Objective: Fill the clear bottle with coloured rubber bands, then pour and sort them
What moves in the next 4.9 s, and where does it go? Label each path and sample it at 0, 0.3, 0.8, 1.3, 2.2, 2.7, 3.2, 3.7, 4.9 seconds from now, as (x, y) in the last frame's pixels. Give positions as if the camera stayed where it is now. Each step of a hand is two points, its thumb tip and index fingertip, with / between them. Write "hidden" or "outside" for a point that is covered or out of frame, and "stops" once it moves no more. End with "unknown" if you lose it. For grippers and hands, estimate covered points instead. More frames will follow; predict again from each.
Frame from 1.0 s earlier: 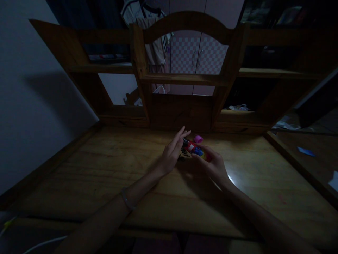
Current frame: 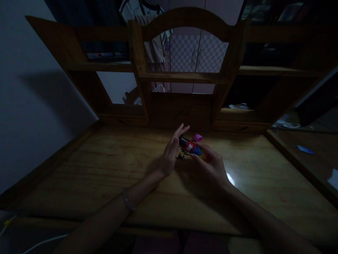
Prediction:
left hand: (176, 137)/(186, 125) (180, 137)/(182, 123) (181, 137)/(180, 129) (179, 138)/(189, 135) (184, 145)/(183, 141) (184, 141)/(187, 137) (184, 141)/(183, 136) (180, 138)/(187, 133) (183, 142)/(187, 131)

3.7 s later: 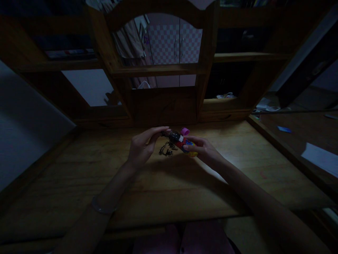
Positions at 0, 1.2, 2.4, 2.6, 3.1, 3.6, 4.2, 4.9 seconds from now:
left hand: (161, 134)/(168, 128) (165, 137)/(168, 126) (163, 134)/(164, 132) (158, 129)/(161, 128) (164, 135)/(165, 134) (157, 133)/(169, 133) (166, 139)/(172, 135) (156, 134)/(172, 141)

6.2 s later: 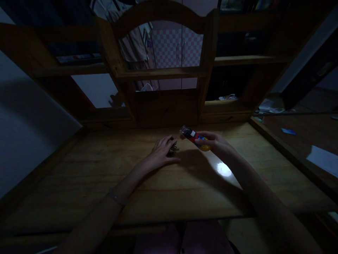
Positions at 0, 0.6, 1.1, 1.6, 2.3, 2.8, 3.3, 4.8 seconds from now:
clear bottle with colourful label: (196, 138) (196, 139) (194, 140) (193, 141) (186, 145) stops
bunch of small dark rubber bands: (173, 149) (172, 150) (173, 149) (169, 148) (162, 145) (162, 147) (165, 145) (162, 148)
left hand: (179, 161)/(179, 140) (174, 141)/(178, 140) (171, 156)/(181, 153) unknown
right hand: (197, 141)/(194, 135) (196, 140)/(193, 135) (195, 141)/(191, 136) (193, 144)/(191, 138) (188, 151)/(185, 141) stops

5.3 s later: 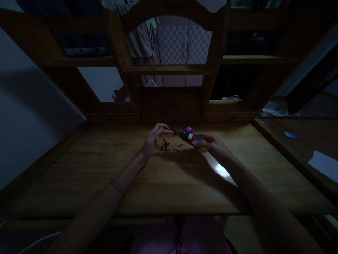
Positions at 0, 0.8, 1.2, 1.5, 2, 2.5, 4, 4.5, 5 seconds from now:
bunch of small dark rubber bands: (178, 133) (182, 140) (182, 138) (182, 137) (182, 136) (183, 136) (182, 142) (181, 137) (182, 135)
left hand: (161, 128)/(172, 132) (171, 135)/(178, 136) (168, 132)/(173, 134) (163, 127)/(168, 129) (167, 142)/(170, 144) (167, 151)/(171, 151) (172, 142)/(182, 140) (175, 137)/(177, 135) (175, 135)/(177, 135)
right hand: (194, 143)/(191, 136) (191, 147)/(188, 140) (192, 146)/(189, 138) (192, 146)/(189, 138) (193, 145)/(190, 139) (193, 145)/(190, 138) (191, 149)/(188, 141) (192, 146)/(188, 138) (193, 145)/(189, 137)

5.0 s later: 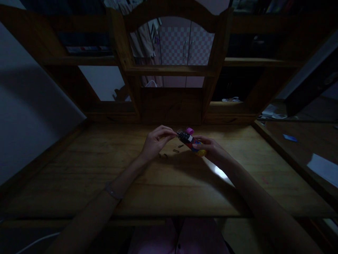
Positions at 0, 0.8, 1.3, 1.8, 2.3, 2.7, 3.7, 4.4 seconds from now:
clear bottle with colourful label: (192, 143) (196, 139) (197, 138) (196, 139) (189, 144) stops
bunch of small dark rubber bands: (183, 136) (188, 132) (190, 129) (189, 130) (180, 142) (180, 141) stops
left hand: (176, 136)/(177, 136) (170, 135)/(176, 132) (175, 154)/(186, 153) (174, 152)/(176, 151) (174, 141)/(172, 137) (176, 138)/(173, 136) (174, 135)/(171, 131) (170, 134)/(178, 132)
right hand: (194, 146)/(190, 139) (198, 142)/(194, 135) (198, 138)/(192, 134) (198, 140)/(192, 136) (191, 150)/(188, 140) stops

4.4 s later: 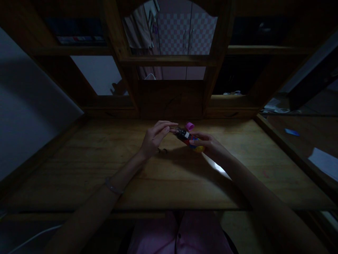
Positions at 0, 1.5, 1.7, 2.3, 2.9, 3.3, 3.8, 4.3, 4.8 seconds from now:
clear bottle with colourful label: (190, 139) (191, 140) (190, 141) (190, 140) (188, 144) (189, 141) (186, 146) (187, 143) (178, 137)
left hand: (169, 128)/(178, 126) (164, 149)/(166, 150) (165, 150)/(167, 149) (172, 135)/(171, 132) (175, 136)/(172, 134) (162, 123)/(174, 132) (158, 124)/(175, 137) (152, 119)/(171, 123) (185, 138)/(184, 128)
right hand: (191, 142)/(187, 134) (192, 142)/(189, 136) (191, 142)/(188, 136) (191, 143)/(188, 136) (188, 147)/(185, 140) (191, 143)/(185, 139) (187, 145)/(180, 142) (189, 140)/(182, 139) (182, 147)/(179, 138)

